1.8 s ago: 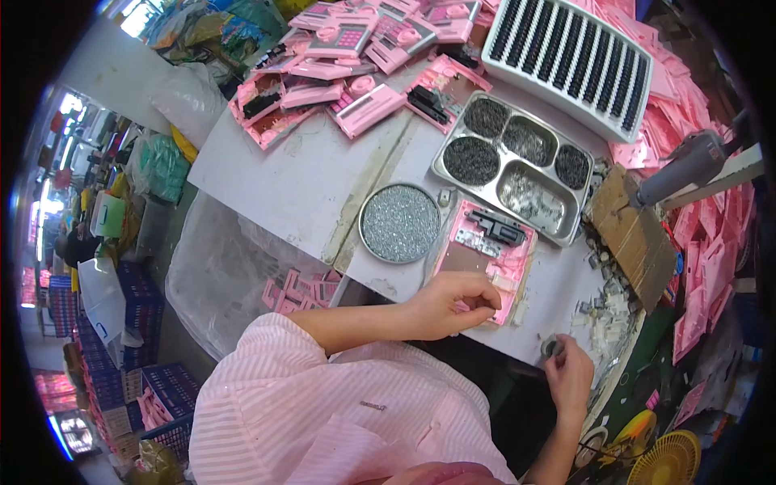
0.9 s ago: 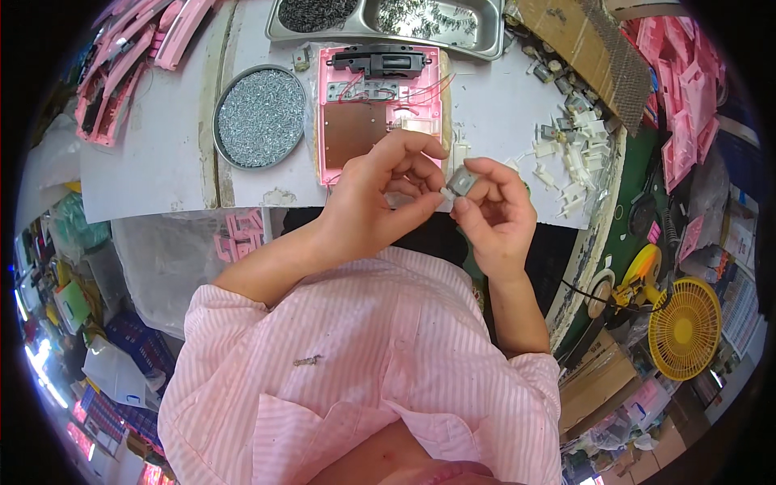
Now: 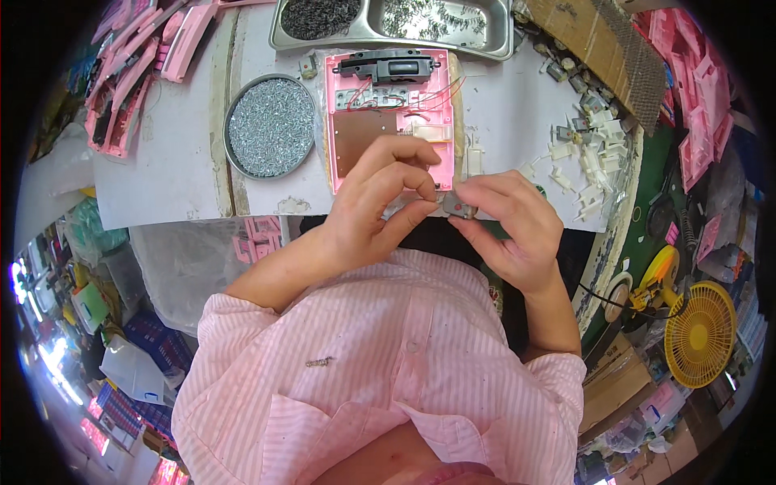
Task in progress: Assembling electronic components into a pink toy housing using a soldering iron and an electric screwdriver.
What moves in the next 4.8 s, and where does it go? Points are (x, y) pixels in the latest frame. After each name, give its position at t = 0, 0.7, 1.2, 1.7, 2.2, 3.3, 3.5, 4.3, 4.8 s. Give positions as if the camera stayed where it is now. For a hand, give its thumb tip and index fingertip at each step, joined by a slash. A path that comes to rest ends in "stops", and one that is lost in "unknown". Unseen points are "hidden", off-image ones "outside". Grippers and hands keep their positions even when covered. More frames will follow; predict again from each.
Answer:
small grey metal motor: (458, 205) (452, 123) (434, 100) (431, 102) hidden (431, 98) stops
black soldering iron: hidden hidden hidden hidden hidden hidden (658, 273) (517, 177) (515, 175)
left hand: (430, 205)/(431, 187) (375, 104)/(367, 100) (399, 90)/(391, 77) (344, 99)/(343, 59) (420, 107)/(416, 89) (416, 107)/(409, 98) (421, 108)/(417, 98) stops
right hand: (452, 220)/(460, 190) (464, 134)/(464, 111) (443, 108)/(446, 89) (417, 104)/(417, 95) (432, 103)/(442, 97) (687, 316)/(678, 316) (656, 288)/(655, 280) (493, 169)/(512, 148) (487, 167)/(504, 146)

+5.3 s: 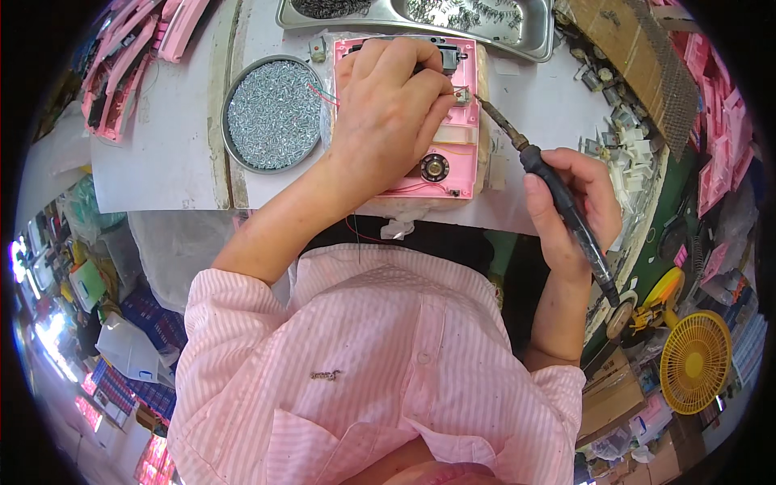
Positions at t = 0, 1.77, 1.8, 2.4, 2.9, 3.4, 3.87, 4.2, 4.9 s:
black soldering iron: (555, 189) (548, 179) (547, 179) (556, 185) (583, 196) (566, 149) (496, 80) (485, 77) (549, 169)
left hand: (446, 101)/(446, 89) (455, 107)/(451, 96) (454, 107)/(451, 96) (455, 105)/(451, 94) (355, 117)/(333, 93) (418, 96)/(411, 86) (409, 79)/(423, 78) (412, 82)/(426, 90) (403, 86)/(395, 75)
right hand: (526, 176)/(546, 153) (516, 167)/(535, 143) (516, 166)/(534, 143) (526, 171)/(549, 150) (558, 185)/(586, 164) (542, 140)/(561, 105) (443, 79)/(458, 21) (433, 79)/(448, 25) (513, 163)/(537, 129)

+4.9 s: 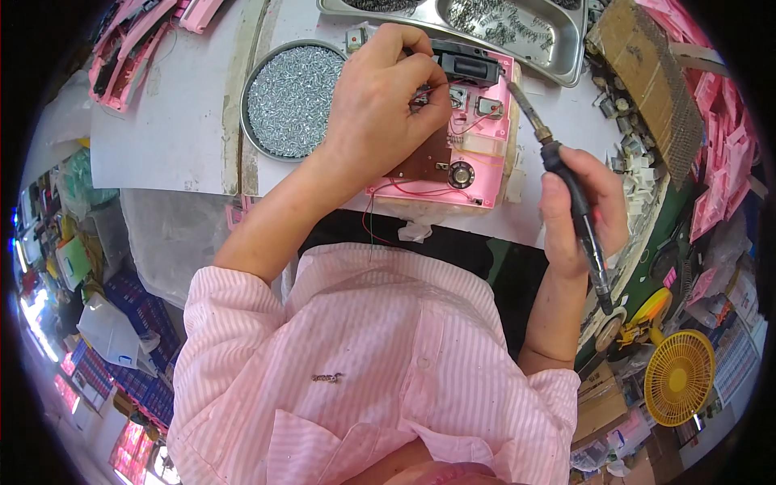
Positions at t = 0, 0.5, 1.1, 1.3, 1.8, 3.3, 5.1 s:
black soldering iron: (571, 189) (536, 185) (527, 185) (535, 186) (533, 184) (563, 203) (537, 179)
right hand: (539, 180)/(563, 151) (504, 174)/(523, 146) (495, 171)/(506, 149) (502, 176)/(513, 150) (500, 170)/(509, 142) (534, 188)/(554, 165) (503, 161)/(513, 135)

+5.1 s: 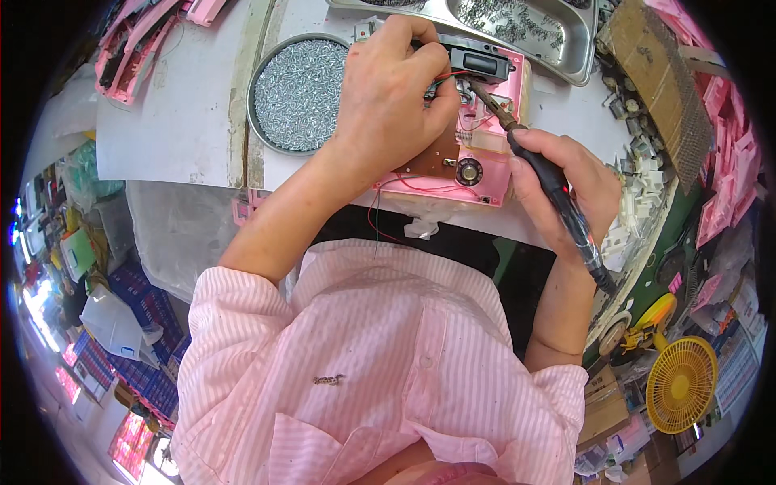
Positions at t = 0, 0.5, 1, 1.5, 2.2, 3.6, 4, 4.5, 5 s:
black soldering iron: (547, 178) (559, 189) (548, 180) (620, 232) (607, 241) (590, 256) (596, 253) (575, 259) (566, 259)
left hand: (448, 81)/(438, 75) (447, 83)/(438, 75) (449, 85)/(438, 75) (470, 146)/(477, 122) (472, 156)/(481, 148) (462, 159)/(490, 147) (468, 159)/(483, 146) (449, 171)/(472, 163) (453, 175)/(475, 166)
right hand: (512, 158)/(523, 132) (529, 175)/(541, 148) (513, 161)/(527, 135) (591, 213)/(617, 190) (578, 222)/(608, 202) (565, 244)/(580, 219) (575, 243)/(591, 217) (550, 251)/(563, 225) (536, 251)/(545, 226)

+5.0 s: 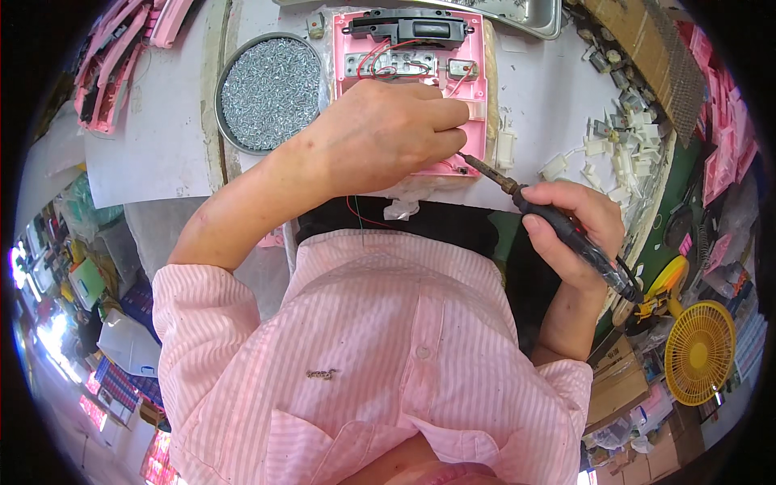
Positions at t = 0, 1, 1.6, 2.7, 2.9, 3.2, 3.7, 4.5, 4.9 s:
black soldering iron: (559, 226) (618, 261) (703, 274) hidden hidden hidden hidden hidden hidden
left hand: (427, 150)/(448, 137) (425, 151)/(435, 138) (430, 139)/(461, 126) (438, 79)/(448, 66) (418, 89)/(431, 74) (391, 91)/(411, 79) (386, 64)/(381, 44) (408, 88)/(431, 73) (400, 88)/(412, 77)
right hand: (525, 219)/(531, 192) (612, 262)/(628, 238) (701, 273)/(702, 270) (503, 150)/(515, 125) (480, 80)/(495, 77) (470, 72)/(492, 78) (479, 75)/(494, 82) (476, 74)/(491, 76) (474, 70)/(490, 66)

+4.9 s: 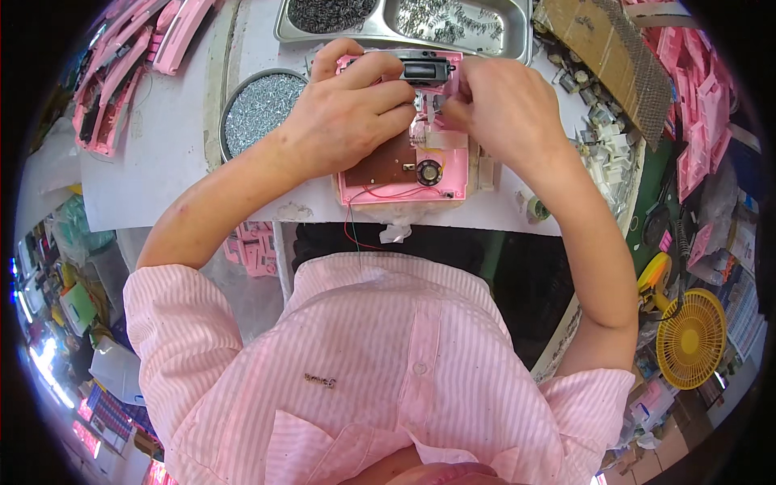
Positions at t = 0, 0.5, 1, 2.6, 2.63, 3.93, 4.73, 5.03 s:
pink plastic back cover: hidden hidden hidden (495, 94) (473, 85) (386, 128) stops
grey electric screwdriver: hidden hidden hidden hidden hidden hidden (652, 352) (631, 328)
left hand: (391, 123)/(402, 113) (414, 136)/(444, 109) (405, 142)/(434, 114) (422, 136)/(430, 55) (420, 125)/(421, 45) (287, 121)/(279, 117) (419, 214)/(417, 199) (427, 220)/(424, 209)
right hand: (457, 103)/(470, 98) (474, 109)/(476, 105) (451, 106)/(466, 108) (584, 103)/(584, 67) (556, 86)/(565, 47) unknown

